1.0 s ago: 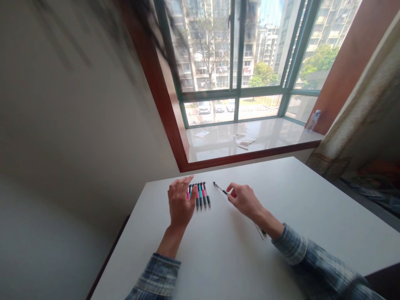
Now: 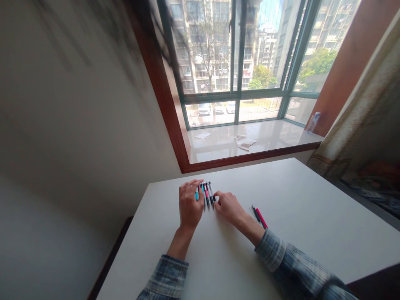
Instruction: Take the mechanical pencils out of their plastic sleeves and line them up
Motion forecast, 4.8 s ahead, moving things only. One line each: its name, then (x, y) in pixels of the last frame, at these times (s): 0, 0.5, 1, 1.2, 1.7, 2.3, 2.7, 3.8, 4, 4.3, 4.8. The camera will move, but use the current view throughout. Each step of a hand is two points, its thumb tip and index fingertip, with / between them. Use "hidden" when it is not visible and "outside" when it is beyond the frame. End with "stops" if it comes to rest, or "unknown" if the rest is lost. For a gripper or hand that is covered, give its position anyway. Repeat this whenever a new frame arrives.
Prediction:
black pen grip section: (256, 215) (256, 215) (256, 215) (256, 215) (256, 215) (256, 215) (256, 213) (231, 195) (234, 197) stops
small metal pen tip: (252, 207) (252, 207) (252, 207) (251, 204) hidden hidden hidden (245, 188) (242, 192) stops
left hand: (200, 189)/(204, 181) (205, 192)/(210, 187) (229, 202)/(231, 199) (240, 208)/(241, 203) (260, 218)/(256, 204) (260, 219)/(257, 205) (259, 218)/(258, 205) (237, 194)/(230, 191) (240, 196)/(233, 190) (240, 197)/(235, 190) (241, 197)/(237, 192)
right hand: (217, 203)/(214, 198) (237, 188)/(236, 189) (252, 204)/(250, 203) (252, 205)/(249, 204) (250, 190)/(248, 191) (250, 189)/(249, 191) (250, 189)/(249, 191) (247, 189)/(246, 188) (245, 192)/(243, 190) (244, 194)/(243, 192) (243, 193)/(243, 194)

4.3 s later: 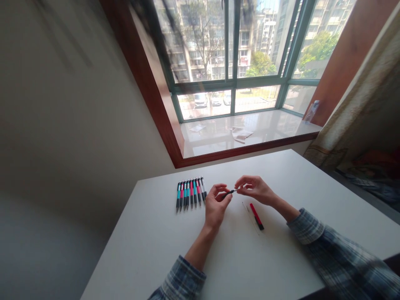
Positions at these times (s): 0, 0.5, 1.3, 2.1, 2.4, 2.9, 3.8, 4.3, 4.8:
red pen barrel: (257, 217) (257, 217) (257, 217) (257, 217) (257, 217) (257, 217) (239, 201) (234, 197) (234, 198)
left hand: (233, 194)/(227, 188) (234, 195)/(229, 189) (235, 195)/(230, 189) (235, 195)/(231, 189) (235, 193)/(232, 188) (235, 194)/(233, 193) stops
right hand: (237, 191)/(236, 189) (236, 191)/(236, 191) (237, 191)/(238, 194) (236, 191)/(240, 197) (236, 190)/(240, 197) (249, 204)/(243, 191) (245, 212)/(233, 187) (244, 207)/(237, 192) (255, 225)/(255, 228)

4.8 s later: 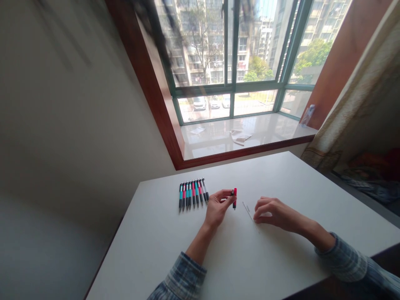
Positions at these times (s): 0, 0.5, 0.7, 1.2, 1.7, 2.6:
black pen grip section: (232, 194) (230, 193) (232, 193) (232, 193) (229, 191) (222, 190)
red pen barrel: (235, 198) (232, 198) (234, 199) (234, 198) (231, 196) (225, 195)
left hand: (238, 196)/(236, 194) (237, 196)/(236, 193) (238, 196)/(238, 193) (239, 196)/(238, 193) (235, 194)/(233, 190) (228, 191)/(226, 188)
right hand: (256, 223)/(256, 225) (240, 181)/(237, 179) (239, 180)/(237, 178) (238, 189)/(235, 190) (248, 201)/(251, 201) (258, 217)/(260, 223)

